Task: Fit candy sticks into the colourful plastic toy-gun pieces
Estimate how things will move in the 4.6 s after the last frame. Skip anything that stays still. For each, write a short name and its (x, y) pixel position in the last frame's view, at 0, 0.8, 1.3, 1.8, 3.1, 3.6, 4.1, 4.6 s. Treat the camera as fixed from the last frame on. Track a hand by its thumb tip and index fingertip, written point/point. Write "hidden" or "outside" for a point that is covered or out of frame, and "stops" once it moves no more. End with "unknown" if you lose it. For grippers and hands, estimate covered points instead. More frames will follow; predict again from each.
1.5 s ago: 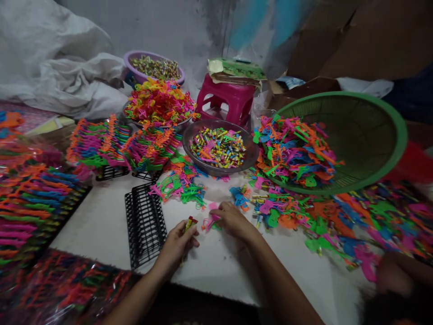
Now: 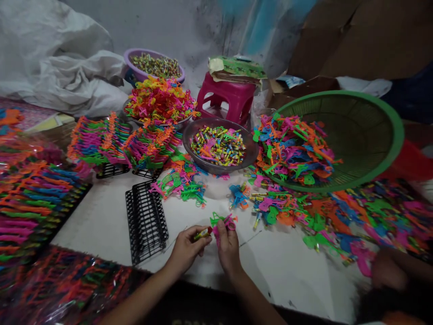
small bunch of candy sticks: (202, 234) (199, 228) (201, 221) (182, 228) (183, 217) (194, 224) (196, 227) (220, 261)
blue and pink toy gun: (239, 196) (233, 195) (213, 209) (242, 199) hidden hidden hidden hidden
green and blue toy gun: hidden hidden hidden hidden (204, 217) (215, 213) (214, 217) (215, 218)
left hand: (212, 238)/(212, 233) (205, 228)/(204, 219) (201, 222)/(202, 215) (185, 223)/(187, 219) (187, 219)/(192, 215) (200, 226)/(199, 217) (203, 229)/(202, 221) (219, 258)/(227, 259)
right hand: (221, 221)/(217, 228) (239, 186)/(239, 182) (216, 213)/(216, 215) (249, 207)/(247, 203) (215, 217)/(220, 217) (207, 212)/(205, 217) (208, 217)/(206, 224) (213, 219)/(214, 228)

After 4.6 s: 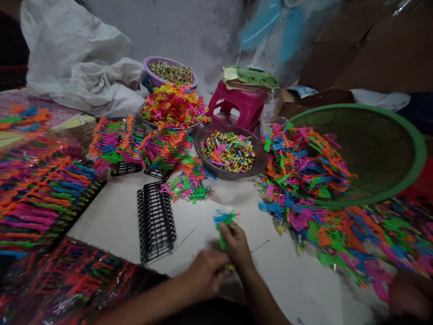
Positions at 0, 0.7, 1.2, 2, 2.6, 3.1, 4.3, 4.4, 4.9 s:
small bunch of candy sticks: (229, 267) (207, 231) (220, 240) hidden hidden hidden (206, 228) (208, 228) hidden
green and blue toy gun: (225, 223) (227, 225) (235, 224) hidden hidden hidden hidden hidden hidden
blue and green toy gun: hidden hidden hidden (213, 207) (234, 219) (217, 225) (222, 221) (222, 220) hidden
blue and green toy gun: hidden hidden hidden (209, 199) (206, 223) (205, 211) stops
left hand: (228, 264)/(236, 265) (215, 235)/(217, 229) (222, 248)/(223, 233) (193, 227)/(195, 222) (205, 230)/(202, 216) (213, 222)/(209, 221) (209, 225)/(211, 224) (212, 228)/(214, 226) (213, 237)/(215, 220)
right hand: (222, 224)/(223, 233) (220, 224)/(219, 222) (236, 223)/(234, 226) (221, 211)/(223, 210) (240, 206)/(243, 216) (228, 218)/(223, 210) (218, 222)/(218, 224) (218, 222)/(218, 225) (302, 194)/(312, 194)

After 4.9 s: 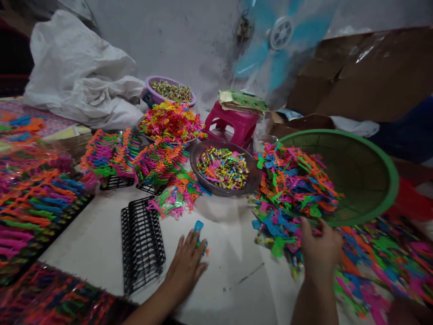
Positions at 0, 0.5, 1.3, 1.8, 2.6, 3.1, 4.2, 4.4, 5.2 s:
handful of candy sticks: hidden hidden hidden (235, 234) (210, 256) (207, 249) (202, 245) (199, 240) (196, 242)
left hand: (207, 260)/(209, 240) (202, 248)/(208, 236) (200, 242)/(202, 223) (199, 231)/(204, 224) (211, 257)/(221, 250) (214, 267)/(219, 257) unknown

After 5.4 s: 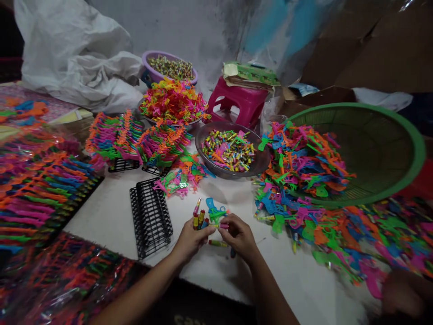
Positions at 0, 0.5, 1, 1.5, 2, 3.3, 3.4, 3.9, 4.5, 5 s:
handful of candy sticks: (200, 220) (205, 231) (205, 226) (185, 216) (179, 219) (191, 216) (189, 216) (194, 226) (188, 219) (194, 226)
blue and green toy gun: (214, 211) (214, 211) (214, 211) (214, 211) (214, 211) (210, 238) (209, 242) (216, 234) (221, 217) (217, 217)
left hand: (215, 227)/(208, 226) (212, 229)/(217, 235) (218, 233)/(217, 222) (198, 218)/(197, 216) (195, 221)/(191, 215) (204, 220)/(203, 218) (203, 221)/(202, 218) (207, 229)/(205, 220) (203, 221)/(199, 219) (206, 229)/(204, 221)
right hand: (220, 228)/(220, 225) (220, 242)/(215, 240) (223, 210)/(218, 212) (216, 234)/(217, 233) (200, 214)/(193, 209) (222, 238)/(215, 230) (223, 243)/(216, 236) (226, 221)/(228, 229) (214, 218)/(212, 218) (212, 218)/(212, 223)

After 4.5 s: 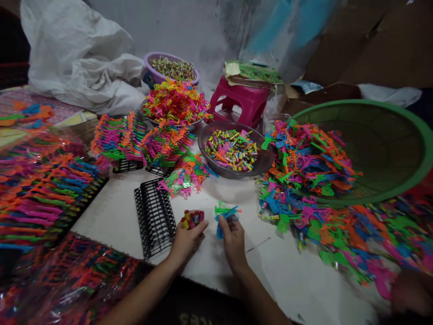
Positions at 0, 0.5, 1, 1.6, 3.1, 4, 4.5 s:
handful of candy sticks: (193, 219) (199, 226) (202, 230) (183, 227) (188, 231) (188, 238) (176, 221)
blue and pink toy gun: hidden hidden hidden hidden (217, 216) (211, 224) hidden
left hand: (208, 220)/(203, 219) (211, 228)/(208, 220) (212, 232)/(213, 225) (186, 229)/(191, 222) (201, 231)/(197, 225) (205, 240)/(201, 236) (190, 221)/(188, 223)
right hand: (218, 218)/(216, 218) (217, 218)/(216, 223) (219, 221)/(218, 226) (269, 199)/(271, 197) (210, 220)/(211, 230) (206, 231)/(203, 240) (238, 204)/(241, 201)

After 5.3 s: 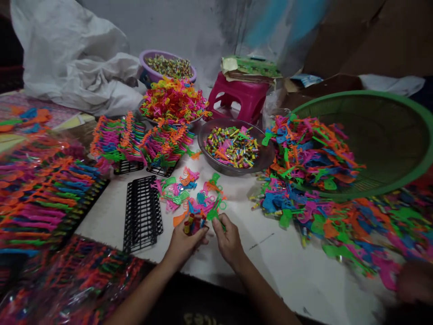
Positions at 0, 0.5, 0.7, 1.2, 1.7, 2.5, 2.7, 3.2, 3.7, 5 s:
handful of candy sticks: (194, 224) (193, 223) (193, 226) (199, 236) (194, 219) (199, 219) (196, 221) (197, 223) (201, 228) (196, 218)
green and orange toy gun: hidden hidden hidden hidden hidden (222, 228) (219, 229) (222, 218) (223, 220) hidden
left hand: (209, 226)/(202, 217) (207, 227)/(203, 218) (208, 230)/(203, 220) (210, 238)/(210, 235) (204, 223)/(200, 216) (213, 218)/(211, 213) (210, 219)/(206, 213) (213, 224)/(208, 218) (216, 230)/(214, 230) (213, 221)/(206, 221)
right hand: (214, 220)/(215, 229) (217, 221)/(219, 232) (214, 222)/(215, 233) (210, 224)/(210, 234) (244, 190)/(247, 186) (233, 204)/(237, 216) (226, 205)/(227, 206) (223, 212)/(226, 221) (220, 217)/(222, 225) (226, 209)/(231, 212)

